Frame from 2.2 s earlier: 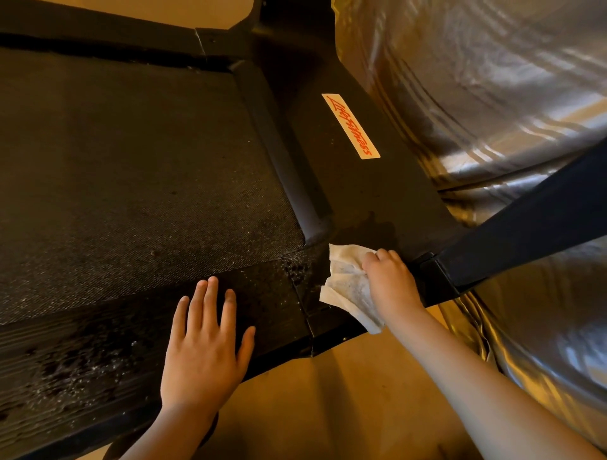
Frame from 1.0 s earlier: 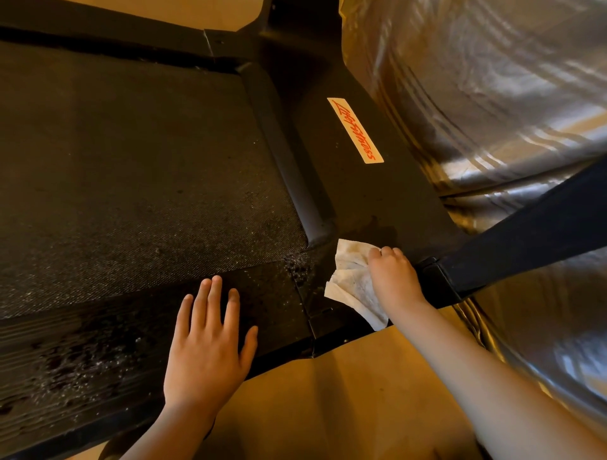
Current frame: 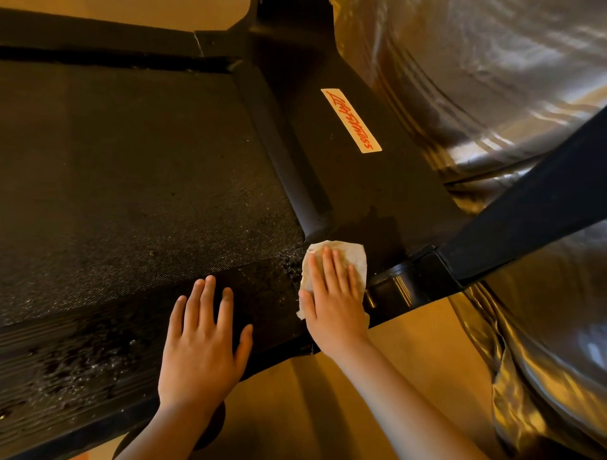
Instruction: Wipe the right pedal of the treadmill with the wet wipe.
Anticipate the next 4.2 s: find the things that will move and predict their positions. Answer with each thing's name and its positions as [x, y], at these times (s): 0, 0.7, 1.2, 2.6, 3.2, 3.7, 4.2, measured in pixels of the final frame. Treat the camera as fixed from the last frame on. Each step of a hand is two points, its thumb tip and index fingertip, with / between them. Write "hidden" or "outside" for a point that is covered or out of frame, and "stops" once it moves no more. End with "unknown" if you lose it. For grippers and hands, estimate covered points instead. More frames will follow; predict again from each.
white wet wipe: [334, 277] [336, 291] [320, 299] [304, 306] [295, 288] [283, 304] [271, 291]
left hand: [246, 327]/[219, 300] [245, 325]/[218, 297] [245, 324]/[220, 297] [246, 322]/[220, 296] [245, 323]/[222, 295] [238, 318]/[221, 294] [227, 316]/[222, 294]
right hand: [304, 288]/[314, 259] [307, 277]/[318, 250] [287, 287]/[294, 256] [287, 300]/[287, 263] [258, 272]/[267, 244] [251, 310]/[263, 279] [235, 273]/[250, 245]

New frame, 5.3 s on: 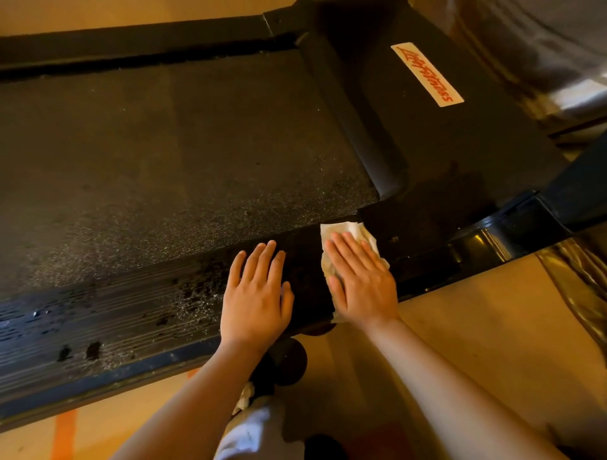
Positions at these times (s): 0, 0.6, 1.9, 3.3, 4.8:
white wet wipe: [351, 266] [295, 281] [290, 271] [230, 289] [179, 291]
left hand: [286, 280]/[277, 257] [231, 301]/[227, 273] [196, 301]/[185, 276] [134, 317]/[137, 294] [138, 324]/[138, 296]
right hand: [330, 266]/[328, 241] [258, 287]/[271, 259] [254, 265]/[266, 229] [179, 304]/[211, 260] [119, 279]/[144, 237]

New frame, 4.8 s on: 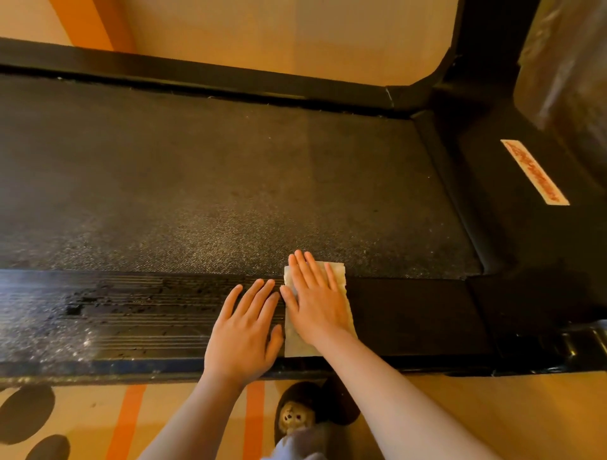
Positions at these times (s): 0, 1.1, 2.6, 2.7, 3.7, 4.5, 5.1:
white wet wipe: [318, 305] [310, 300] [265, 326] [255, 328] [253, 329] [224, 296] [226, 325]
left hand: [279, 324]/[272, 298] [281, 319]/[276, 293] [292, 342]/[279, 296] [281, 342]/[268, 297] [277, 350]/[268, 310] [253, 291]/[239, 259] [257, 325]/[230, 295]
right hand: [281, 282]/[291, 251] [281, 284]/[282, 251] [356, 313]/[354, 288] [344, 315]/[343, 287] [337, 297]/[339, 280] stops

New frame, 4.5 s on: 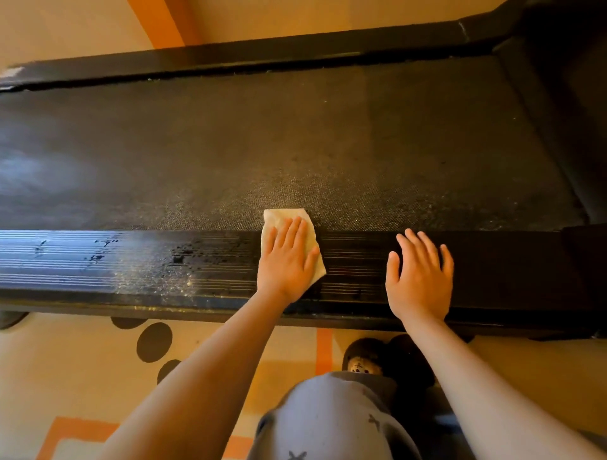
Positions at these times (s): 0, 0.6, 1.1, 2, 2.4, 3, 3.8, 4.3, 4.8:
white wet wipe: [290, 249] [293, 273] [329, 272] [266, 270] [276, 256] [204, 256] [173, 257] [191, 268] [166, 239]
left hand: [315, 244]/[302, 217] [320, 273]/[295, 248] [348, 283]/[342, 259] [293, 274]/[281, 242] [296, 255]/[288, 223] [227, 254]/[214, 227] [192, 257]/[182, 231] [215, 272]/[201, 244] [181, 232]/[162, 214]
right hand: [395, 249]/[403, 237] [396, 251]/[402, 237] [399, 251]/[405, 235] [398, 250]/[403, 237] [346, 259]/[344, 244] [306, 273]/[309, 253] stops

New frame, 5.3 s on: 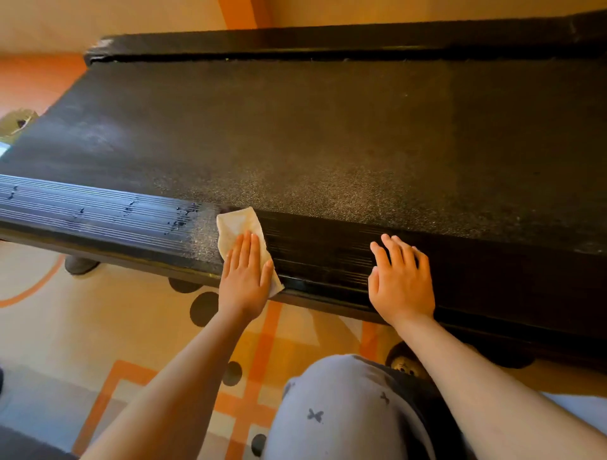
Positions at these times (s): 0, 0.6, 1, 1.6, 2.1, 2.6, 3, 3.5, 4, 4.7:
white wet wipe: [247, 251] [244, 245] [230, 241] [216, 241] [284, 252] [210, 235] [191, 229] [190, 229] [211, 202] [190, 227]
left hand: [269, 257]/[251, 231] [260, 249]/[257, 230] [243, 247]/[242, 226] [232, 246]/[228, 227] [300, 260]/[301, 240] [217, 243]/[221, 226] [196, 236]/[204, 216] [208, 237]/[205, 212] [220, 200]/[224, 180] [201, 240]/[205, 213]
right hand: [377, 269]/[378, 252] [375, 266]/[379, 248] [376, 267]/[379, 248] [376, 267]/[379, 248] [363, 262]/[362, 247] [285, 237]/[285, 233] [295, 235]/[300, 226] [321, 236]/[330, 229] stops

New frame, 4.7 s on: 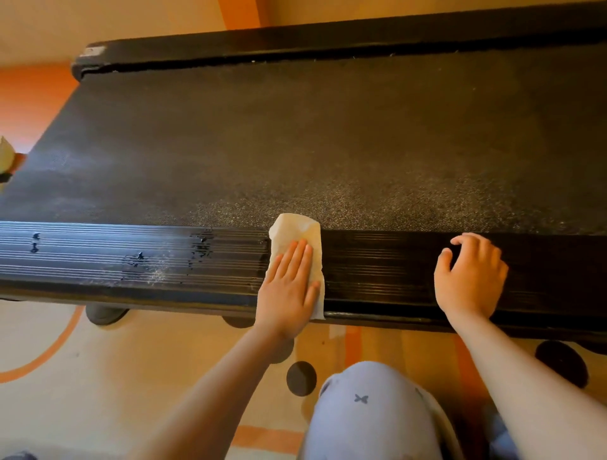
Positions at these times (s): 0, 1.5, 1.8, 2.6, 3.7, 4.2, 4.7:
white wet wipe: [296, 263] [260, 234] [288, 247] [249, 254] [370, 264] [348, 260] [340, 260]
left hand: [317, 277]/[307, 243] [277, 224]/[263, 202] [310, 241]/[296, 213] [266, 258]/[256, 228] [399, 281]/[385, 242] [361, 276]/[360, 242] [370, 278]/[352, 236]

